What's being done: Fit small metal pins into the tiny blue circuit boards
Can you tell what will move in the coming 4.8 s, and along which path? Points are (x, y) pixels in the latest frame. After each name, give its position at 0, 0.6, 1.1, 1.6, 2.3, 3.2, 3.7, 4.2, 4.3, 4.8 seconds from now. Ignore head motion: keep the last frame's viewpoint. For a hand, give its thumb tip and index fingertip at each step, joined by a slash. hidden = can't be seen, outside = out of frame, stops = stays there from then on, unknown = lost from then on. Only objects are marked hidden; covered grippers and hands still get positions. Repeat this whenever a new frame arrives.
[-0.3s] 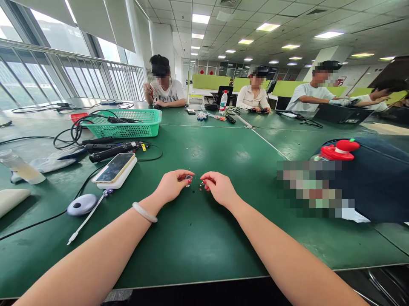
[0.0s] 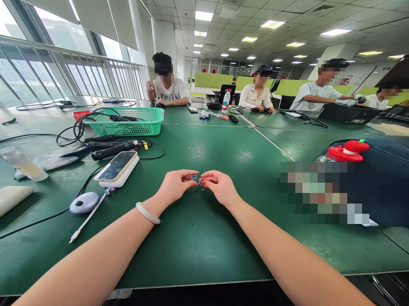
small metal pin: (203, 190) (203, 189) (204, 189) (204, 187) (204, 184) (201, 181) hidden hidden hidden hidden
left hand: (196, 184)/(198, 174) (201, 185)/(203, 173) (190, 177)/(192, 174) (194, 180)/(195, 175) (193, 181)/(196, 178) (199, 186)/(199, 180) (196, 185)/(196, 179) (193, 182)/(193, 177) stops
right hand: (201, 181)/(202, 178) (205, 178)/(204, 173) (207, 187)/(204, 187) (206, 189)/(203, 193) (208, 191)/(206, 194) (206, 180)/(203, 184) (203, 182)/(198, 184) (198, 192)/(196, 193) (200, 191)/(198, 194) (197, 191)/(194, 194)

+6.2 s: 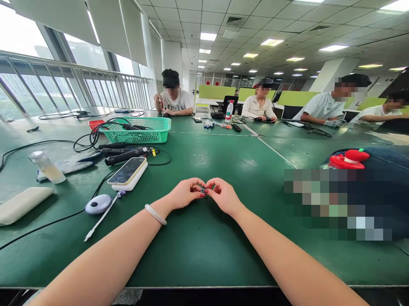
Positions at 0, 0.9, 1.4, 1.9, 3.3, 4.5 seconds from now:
tiny blue circuit board: (204, 191) (199, 184) (201, 187) (200, 185) (198, 184) (201, 190)
left hand: (204, 195)/(205, 189) (201, 189)/(198, 183) (204, 192)/(200, 188) (203, 189)/(199, 186) (199, 188)/(197, 184) (204, 195)/(203, 189)
right hand: (206, 190)/(206, 188) (207, 188)/(202, 188) (208, 189)/(203, 187) (208, 188)/(201, 181) (212, 198)/(211, 199) (208, 188)/(206, 192)

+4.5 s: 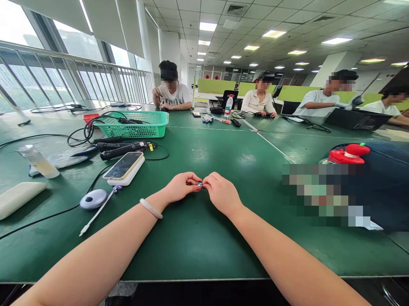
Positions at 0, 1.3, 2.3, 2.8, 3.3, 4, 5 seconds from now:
left hand: (202, 189)/(201, 184) (202, 185)/(204, 181) (198, 182)/(201, 175) (161, 169)/(161, 167) (165, 165)/(165, 164) (214, 170)/(214, 169) (210, 181)/(211, 172)
right hand: (206, 183)/(205, 186) (202, 188)/(205, 186) (199, 188)/(203, 186) (214, 178)/(211, 179) (212, 180)/(210, 181) (211, 177)/(209, 179) (213, 180)/(210, 181)

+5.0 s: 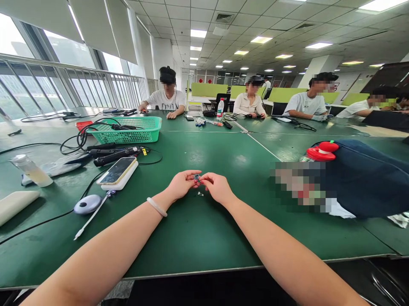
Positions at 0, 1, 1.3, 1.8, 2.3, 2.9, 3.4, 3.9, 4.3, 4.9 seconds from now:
right hand: (203, 181)/(200, 182) (205, 178)/(202, 170) (209, 186)/(206, 182) (211, 190)/(212, 195) (206, 180)/(203, 183) (204, 189)/(202, 189) (204, 189)/(201, 194) stops

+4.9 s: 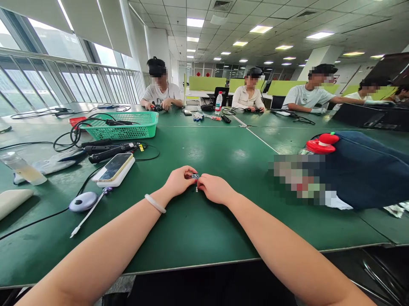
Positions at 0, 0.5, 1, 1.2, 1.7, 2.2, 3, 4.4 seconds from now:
right hand: (200, 186)/(200, 189) (198, 187)/(197, 189) (200, 185)/(199, 189) (203, 184)/(203, 189) (205, 175)/(203, 178) (203, 177)/(202, 177) (196, 187)/(194, 188) (200, 189)/(202, 186)

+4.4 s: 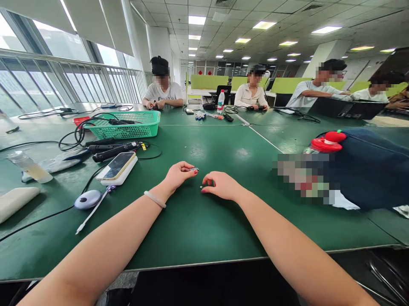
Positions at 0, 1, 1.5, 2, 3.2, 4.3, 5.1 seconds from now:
small metal pin: (201, 187) (202, 190) (206, 179) hidden (208, 177) hidden hidden
left hand: (199, 172)/(193, 169) (200, 174)/(195, 170) (199, 174)/(195, 170) (200, 174)/(195, 170) (199, 177)/(195, 172) (201, 183)/(198, 176) (201, 175)/(202, 172)
right hand: (202, 188)/(203, 185) (203, 186)/(205, 190) (206, 179)/(207, 182) (206, 179)/(207, 182) (213, 175)/(209, 177) (204, 175)/(202, 179) (197, 179)/(201, 180)

